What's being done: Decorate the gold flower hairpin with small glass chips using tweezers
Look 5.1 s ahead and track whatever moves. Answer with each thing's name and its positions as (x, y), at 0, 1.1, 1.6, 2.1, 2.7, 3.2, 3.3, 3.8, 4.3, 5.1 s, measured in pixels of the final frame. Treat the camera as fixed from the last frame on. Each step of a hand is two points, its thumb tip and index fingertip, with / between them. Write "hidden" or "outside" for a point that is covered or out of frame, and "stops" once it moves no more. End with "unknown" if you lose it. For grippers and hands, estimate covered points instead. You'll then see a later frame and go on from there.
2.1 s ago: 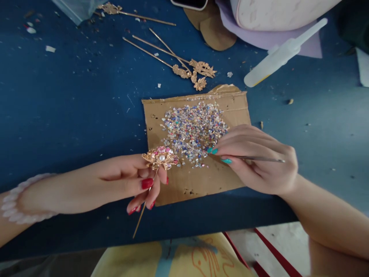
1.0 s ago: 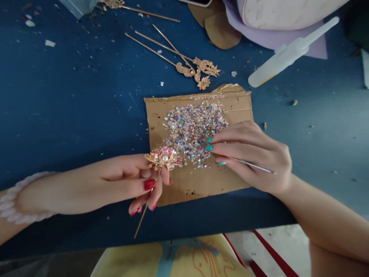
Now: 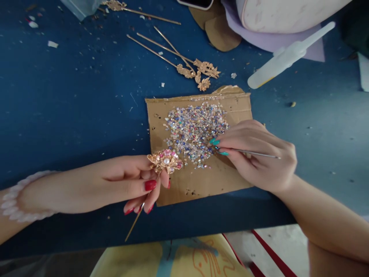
metal tweezers: (246, 152) (257, 156) (254, 156) (255, 156) (254, 150) (254, 149) (254, 149) (254, 149) (255, 151) (254, 154)
left hand: (157, 181)/(150, 203) (159, 181)/(154, 198) (160, 181)/(153, 201) (158, 179)/(151, 201) (159, 180)/(157, 199) (160, 180)/(156, 200) (160, 180)/(156, 200) (160, 179)/(152, 202) (159, 179)/(150, 203) (159, 184)/(149, 205)
right hand: (220, 144)/(217, 151) (230, 150)/(227, 156) (227, 150)/(225, 157) (229, 150)/(228, 156) (230, 146)/(227, 152) (232, 145)/(228, 151) (230, 146)/(227, 153) (231, 145)/(228, 153) (230, 148)/(226, 154) (228, 150)/(226, 159)

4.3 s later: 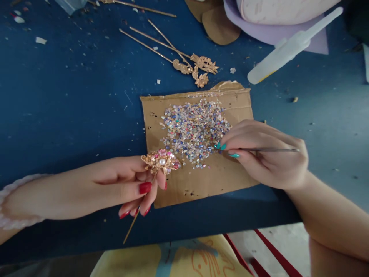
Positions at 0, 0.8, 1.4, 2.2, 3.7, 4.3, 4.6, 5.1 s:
gold flower hairpin with pearl and pink chips: (161, 162) (160, 162) (160, 162) (165, 167) (166, 171) (167, 172) stops
metal tweezers: (255, 149) (255, 152) (255, 159) (279, 179) (247, 215) (247, 208) (244, 204) (237, 167)
left hand: (156, 181)/(147, 206) (156, 185)/(145, 207) (155, 184)/(145, 205) (160, 185)/(161, 197) (160, 196)/(158, 206) (159, 198)/(153, 209) (161, 196)/(155, 209) (162, 194)/(159, 207)
right hand: (229, 147)/(225, 153) (227, 149)/(225, 158) (228, 154)/(225, 159) (244, 171)/(228, 179) (206, 196)/(200, 196) (204, 197)/(201, 194) (206, 198)/(203, 195) (218, 176)/(209, 179)

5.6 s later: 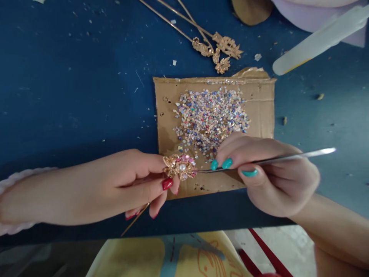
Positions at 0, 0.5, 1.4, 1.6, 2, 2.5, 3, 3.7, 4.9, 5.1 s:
gold flower hairpin with pearl and pink chips: (180, 167) (180, 167) (181, 167) (181, 167) (179, 165) (179, 164) (180, 164) (180, 161) (103, 65) (108, 70)
metal tweezers: (266, 162) (266, 163) (264, 163) (264, 163) (265, 163) (260, 162) (259, 165) (273, 164) (280, 96) (277, 95)
left hand: (174, 184)/(169, 201) (173, 186)/(168, 203) (173, 184)/(167, 201) (173, 188)/(168, 199) (175, 180)/(167, 201) (175, 186)/(172, 196) (175, 179)/(173, 195) (172, 182)/(170, 189) (137, 94)/(143, 116) (135, 96)/(145, 114)
right hand: (240, 170)/(227, 172) (238, 171)/(226, 175) (240, 169)/(227, 173) (239, 169)/(226, 174) (242, 166)/(225, 171) (236, 167)/(224, 170) (235, 169)/(223, 174) (250, 161)/(238, 163) (272, 90)/(254, 97) (268, 90)/(252, 98)

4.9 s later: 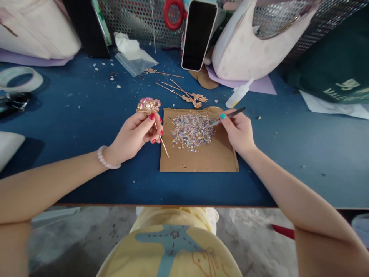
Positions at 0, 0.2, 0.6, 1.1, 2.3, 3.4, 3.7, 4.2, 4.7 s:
gold flower hairpin with pearl and pink chips: (149, 107) (150, 108) (150, 108) (162, 116) (162, 124) (163, 122) stops
metal tweezers: (227, 117) (226, 117) (226, 118) (223, 118) (210, 128) (201, 119) (200, 120) (200, 123) (203, 124)
left hand: (158, 116)/(159, 126) (158, 117)/(160, 126) (160, 118)/(161, 130) (171, 125)/(165, 134) (166, 133)/(170, 146) (165, 130)/(171, 130) (165, 132)/(170, 136) (165, 132)/(169, 133) (165, 126)/(171, 134)
right hand: (220, 114)/(218, 119) (219, 115)/(217, 120) (218, 115)/(216, 120) (215, 116)/(214, 122) (198, 130)/(195, 133) (190, 121)/(187, 126) (188, 121)/(187, 126) (188, 125)/(187, 127) (191, 126)/(190, 129)

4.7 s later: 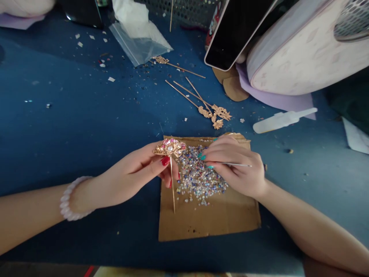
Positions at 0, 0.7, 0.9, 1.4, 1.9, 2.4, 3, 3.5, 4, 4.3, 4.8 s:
gold flower hairpin with pearl and pink chips: (170, 148) (168, 142) (172, 153) (172, 156) stops
metal tweezers: (226, 163) (225, 168) (226, 168) (228, 173) (230, 172) (229, 173) (230, 176) (231, 175) (231, 174) (231, 177) (232, 179)
left hand: (171, 157)/(177, 169) (166, 151)/(171, 164) (172, 161)/(179, 173) (171, 168)/(174, 170) (169, 168)/(166, 183) (169, 168)/(172, 178) (169, 170)/(178, 172) (168, 171)/(177, 173) (168, 170)/(180, 171) (168, 170)/(178, 173) (169, 171)/(176, 176)
right hand: (207, 160)/(204, 164) (204, 165)/(203, 167) (205, 164)/(203, 167) (206, 168)/(205, 171) (211, 171)/(210, 175) (207, 170)/(207, 173) (210, 174)/(207, 175) (211, 172)/(208, 174) (209, 172)/(208, 172) (209, 173)/(208, 174) (210, 176)/(208, 176)

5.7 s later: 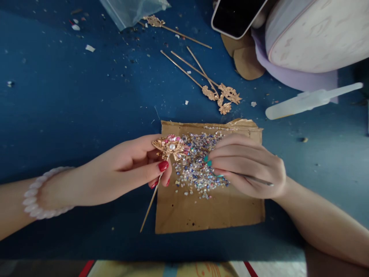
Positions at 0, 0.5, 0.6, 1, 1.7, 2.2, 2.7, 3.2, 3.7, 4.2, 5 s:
gold flower hairpin with pearl and pink chips: (171, 148) (172, 148) (172, 147) (174, 148) (174, 148) (175, 148) (174, 149) (175, 163) (175, 169) stops
metal tweezers: (240, 175) (242, 174) (243, 174) (231, 221) (226, 224) (226, 223) (233, 223) (261, 219) (268, 212) (260, 214) (265, 217)
left hand: (165, 164)/(170, 174) (165, 164)/(170, 173) (165, 164)/(168, 176) (168, 162)/(170, 183) (167, 163)/(169, 181) (165, 162)/(170, 180) (165, 168)/(175, 175) (169, 179)/(181, 182) (166, 180)/(189, 174) (166, 182)/(189, 160) (166, 184)/(190, 160)
right hand: (215, 170)/(210, 171) (218, 171)/(212, 172) (219, 172)/(212, 173) (204, 206)/(201, 206) (199, 209)/(199, 207) (199, 208)/(198, 207) (201, 207)/(201, 205) (216, 205)/(213, 208) (224, 199)/(215, 195) (217, 196)/(209, 193) (219, 200)/(211, 194)

